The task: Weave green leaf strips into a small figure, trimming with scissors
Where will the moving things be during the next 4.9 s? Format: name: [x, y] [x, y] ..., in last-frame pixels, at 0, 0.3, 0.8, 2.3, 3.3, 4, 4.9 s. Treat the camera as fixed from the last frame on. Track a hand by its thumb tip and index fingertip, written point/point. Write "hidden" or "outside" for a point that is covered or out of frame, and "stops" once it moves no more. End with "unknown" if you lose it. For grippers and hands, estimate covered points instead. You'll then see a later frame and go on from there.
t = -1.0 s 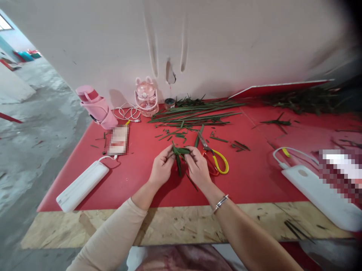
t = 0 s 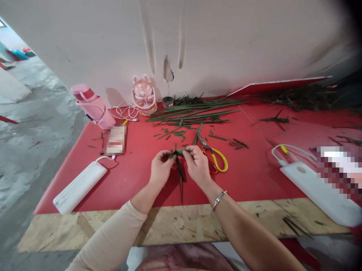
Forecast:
left hand: [177, 156]/[174, 153] [174, 153]/[174, 157] [174, 154]/[176, 152] [176, 156]/[173, 151] [175, 154]/[174, 154] [172, 152]/[172, 154] [177, 155]/[177, 160]

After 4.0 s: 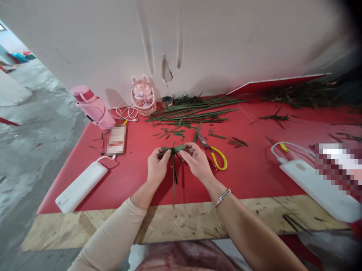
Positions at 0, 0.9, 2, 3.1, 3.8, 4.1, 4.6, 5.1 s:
woven green leaf figure: [174, 152] [180, 155] [173, 159] [173, 157] [174, 159] [174, 157] [180, 157] [180, 157]
left hand: [172, 152]/[171, 153] [176, 154]/[176, 159] [175, 158]/[171, 155] [175, 153]/[174, 151] [178, 156]/[178, 155] [176, 155]/[176, 150] [176, 157]/[176, 146] [178, 156]/[176, 155]
right hand: [180, 152]/[181, 146] [180, 151]/[181, 149] [179, 159]/[172, 153] [179, 157]/[173, 159] [179, 153]/[180, 151] [183, 150]/[184, 151] [181, 153]/[186, 147] [183, 151]/[183, 148]

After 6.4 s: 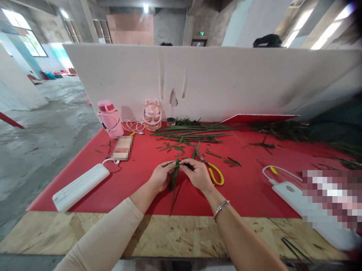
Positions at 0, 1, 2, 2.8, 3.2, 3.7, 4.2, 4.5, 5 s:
left hand: [177, 163]/[177, 162] [176, 160]/[175, 167] [180, 167]/[180, 161] [175, 164]/[177, 164] [178, 168]/[179, 169] [179, 167]/[179, 170] [178, 166]/[179, 168] [179, 166]/[181, 163] [179, 168]/[179, 167]
right hand: [181, 166]/[179, 164] [188, 161]/[186, 155] [180, 164]/[180, 162] [181, 162]/[182, 162] [179, 163]/[180, 166] [182, 167]/[184, 168] [183, 165]/[181, 166] stops

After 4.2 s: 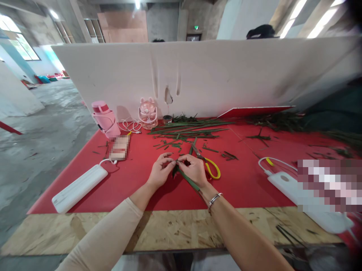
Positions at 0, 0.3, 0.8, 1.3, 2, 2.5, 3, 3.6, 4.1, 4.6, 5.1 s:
woven green leaf figure: [178, 168] [178, 165] [178, 165] [173, 164] [174, 165] [170, 164] [171, 164] [170, 163] [183, 172] [183, 176] [174, 163]
left hand: [175, 162]/[176, 164] [175, 163]/[178, 159] [176, 164]/[176, 163] [171, 161]/[174, 161] [170, 157]/[168, 158] [160, 152]/[157, 155] [161, 152]/[161, 156] [169, 157]/[169, 159] [182, 168]/[182, 173] [184, 170]/[181, 174] [172, 158]/[169, 159]
right hand: [179, 161]/[177, 163] [179, 160]/[177, 162] [180, 162]/[177, 164] [175, 163]/[173, 164] [175, 162]/[174, 163] [174, 164]/[174, 166] [173, 165]/[173, 165] [171, 167]/[172, 168] [181, 157]/[183, 162] [179, 159]/[179, 163] [175, 162]/[172, 159]

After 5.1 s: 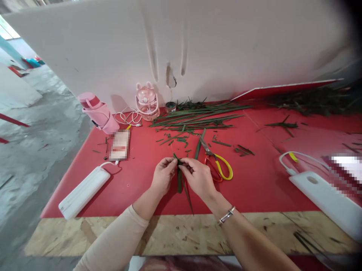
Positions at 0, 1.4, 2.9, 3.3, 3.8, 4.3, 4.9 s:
woven green leaf figure: [179, 166] [179, 164] [181, 164] [183, 168] [184, 171] [184, 171] [180, 166]
left hand: [177, 160]/[174, 161] [176, 158]/[174, 160] [179, 162]/[180, 162] [182, 165]/[184, 165] [182, 166]/[181, 165] [182, 168]/[181, 164] [177, 162]/[176, 159]
right hand: [181, 165]/[178, 161] [180, 164]/[182, 161] [186, 159]/[184, 159] [182, 162]/[181, 160] [183, 163]/[188, 159] [183, 167]/[183, 163] [180, 164]/[180, 160]

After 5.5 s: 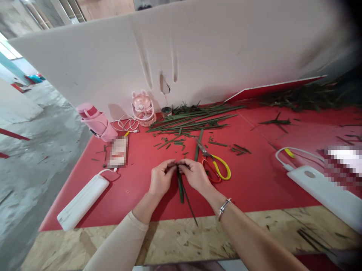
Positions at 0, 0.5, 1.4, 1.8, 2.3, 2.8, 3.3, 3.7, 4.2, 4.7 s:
left hand: [174, 167]/[176, 161] [174, 166]/[177, 166] [175, 168]/[178, 168] [175, 168]/[179, 170] [175, 168]/[178, 170] [174, 166]/[178, 170] [173, 166]/[176, 168] [167, 162]/[168, 165] [165, 161]/[166, 164] [172, 162]/[174, 166]
right hand: [179, 166]/[175, 165] [178, 166]/[181, 165] [180, 168]/[176, 168] [179, 170]/[179, 172] [174, 173]/[178, 174] [177, 172]/[177, 169] [178, 175]/[177, 168] [178, 175]/[179, 172] [176, 173]/[179, 170] [175, 174]/[177, 171]

